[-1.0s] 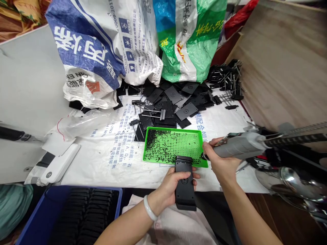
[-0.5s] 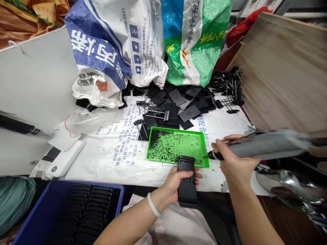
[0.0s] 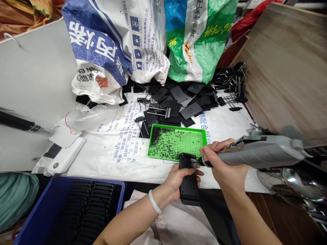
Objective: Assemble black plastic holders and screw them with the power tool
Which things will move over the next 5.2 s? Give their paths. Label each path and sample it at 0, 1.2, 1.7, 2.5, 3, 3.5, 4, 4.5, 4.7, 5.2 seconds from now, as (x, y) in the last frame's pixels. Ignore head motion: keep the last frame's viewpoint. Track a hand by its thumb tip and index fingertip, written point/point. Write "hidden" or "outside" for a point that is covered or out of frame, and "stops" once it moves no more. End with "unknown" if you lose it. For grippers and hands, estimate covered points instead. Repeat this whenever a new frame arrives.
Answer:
assembled black plastic holder: (189, 179) (186, 137) (176, 141) (181, 142) (177, 143) (177, 147) (181, 150) (188, 157) (188, 157) (189, 160)
grey electric screwdriver: hidden (271, 151) (247, 148) (257, 142) (248, 135) (230, 135) (272, 127) (246, 117) stops
left hand: (198, 171)/(200, 167) (197, 140)/(197, 136) (181, 132)/(182, 130) (184, 133)/(187, 131) (182, 133)/(182, 131) (182, 136)/(183, 135) (188, 141)/(189, 140) (195, 148)/(192, 145) (195, 148)/(192, 145) (199, 151)/(197, 149)

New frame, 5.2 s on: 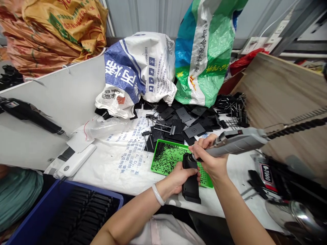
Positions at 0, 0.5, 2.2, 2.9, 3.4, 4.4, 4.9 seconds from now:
assembled black plastic holder: (191, 178) (187, 165) (178, 159) (175, 159) (175, 160) (168, 157) (175, 161)
grey electric screwdriver: (236, 143) (258, 145) (252, 150) (242, 136) (232, 139) (214, 144) (213, 144)
left hand: (201, 170)/(199, 169) (198, 156)/(198, 156) (180, 149)/(180, 147) (177, 150)/(177, 148) (177, 150)/(178, 148) (171, 148)/(170, 147) (180, 153)/(179, 150)
right hand: (192, 146)/(205, 148) (210, 140)/(223, 141) (205, 140)/(216, 143) (207, 134)/(216, 136) unknown

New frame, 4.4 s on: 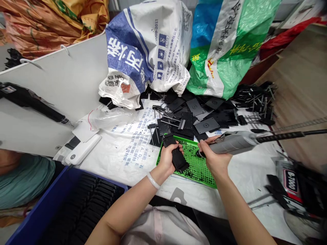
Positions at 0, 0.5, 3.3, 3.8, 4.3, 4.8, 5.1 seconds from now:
assembled black plastic holder: (176, 154) (183, 158) hidden hidden hidden hidden hidden
left hand: (179, 144)/(178, 142) (190, 151)/(189, 148) unknown

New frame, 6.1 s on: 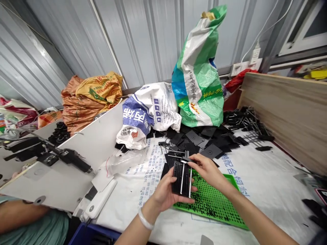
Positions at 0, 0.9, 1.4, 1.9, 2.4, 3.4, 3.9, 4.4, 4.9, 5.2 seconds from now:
black ribbed holder base plate: (181, 180) (185, 182) (200, 206) (207, 207) (209, 208) (196, 190) (170, 183) (191, 196) (201, 210) (201, 212)
black clamp jaw with metal rods: (185, 167) (199, 184) (198, 184) (205, 189) (209, 191) (202, 178) (177, 196) (195, 213) (203, 230) (204, 235)
black clamp jaw with metal rods: (263, 148) (263, 148) (263, 148) (263, 148) (263, 148) (263, 148) (257, 163) (251, 177) (202, 187) (200, 187)
left hand: (179, 177)/(183, 167) (191, 185)/(186, 178) (193, 186)/(203, 189) (201, 186)/(209, 191) (209, 191)/(210, 191) (195, 187)/(193, 181) (168, 172)/(168, 166) (189, 182)/(192, 181) (199, 190)/(202, 190) (199, 194)/(202, 192)
right hand: (189, 161)/(187, 161) (200, 180)/(196, 181) (199, 176)/(199, 178) (209, 182)/(204, 181) (211, 185)/(208, 184) (201, 179)/(199, 172) unknown

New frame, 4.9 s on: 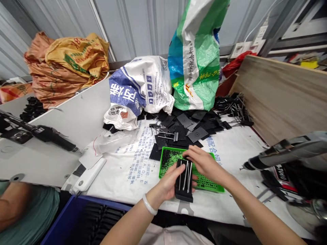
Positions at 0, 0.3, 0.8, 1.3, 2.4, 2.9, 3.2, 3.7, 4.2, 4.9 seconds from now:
black ribbed holder base plate: (184, 180) (184, 182) (185, 185) (187, 186) (181, 180) (183, 191) (186, 190) (188, 191) (186, 188) (186, 188)
black clamp jaw with metal rods: (183, 195) (184, 198) (184, 200) (186, 202) (182, 195) (173, 199) (184, 208) (185, 208) (184, 205) (186, 206)
black clamp jaw with metal rods: (188, 162) (183, 162) (184, 164) (186, 165) (178, 160) (196, 177) (189, 170) (192, 171) (189, 169) (187, 168)
left hand: (184, 164)/(187, 165) (184, 168)/(187, 166) (184, 165)/(188, 167) (189, 168)/(188, 168) (178, 162)/(179, 160) (181, 173)/(192, 177) (189, 178)/(192, 174) (187, 168)/(195, 179) (186, 167)/(193, 176) (186, 169)/(189, 172)
right hand: (191, 155)/(184, 156) (188, 158)/(183, 158) (190, 161)/(183, 158) (190, 162)/(183, 160) (185, 162)/(186, 154) (193, 179)/(189, 172) (192, 168)/(183, 165) (195, 170)/(186, 164) (193, 167)/(185, 164) (191, 164)/(185, 163)

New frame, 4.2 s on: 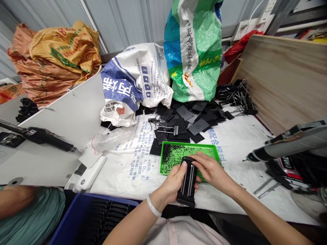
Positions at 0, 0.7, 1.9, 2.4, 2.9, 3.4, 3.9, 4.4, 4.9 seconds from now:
black ribbed holder base plate: (188, 182) (187, 182) (170, 157) (170, 161) (174, 163) (168, 166) (179, 172) (177, 174) (178, 176)
black clamp jaw with metal rods: (186, 199) (188, 200) (176, 171) (174, 175) (174, 178) (173, 180) (181, 189) (178, 190) (180, 193)
black clamp jaw with metal rods: (190, 164) (187, 163) (163, 143) (165, 146) (169, 146) (162, 150) (175, 155) stops
flat black cover plate: hidden hidden (180, 147) (187, 159) (177, 162) (193, 149) (195, 145) stops
left hand: (187, 161)/(194, 170) (187, 163)/(190, 165) (176, 151)/(169, 147) (173, 156)/(171, 148) (163, 152)/(174, 147) (168, 156)/(168, 154) (173, 156)/(178, 154) (174, 157)/(176, 155) (173, 157)/(178, 158)
right hand: (193, 161)/(185, 158) (192, 158)/(186, 157) (194, 153)/(185, 141) (187, 166)/(189, 154) (175, 168)/(180, 155) (200, 150)/(191, 142) (176, 154)/(178, 157) (177, 155)/(174, 146) (179, 153)/(172, 150)

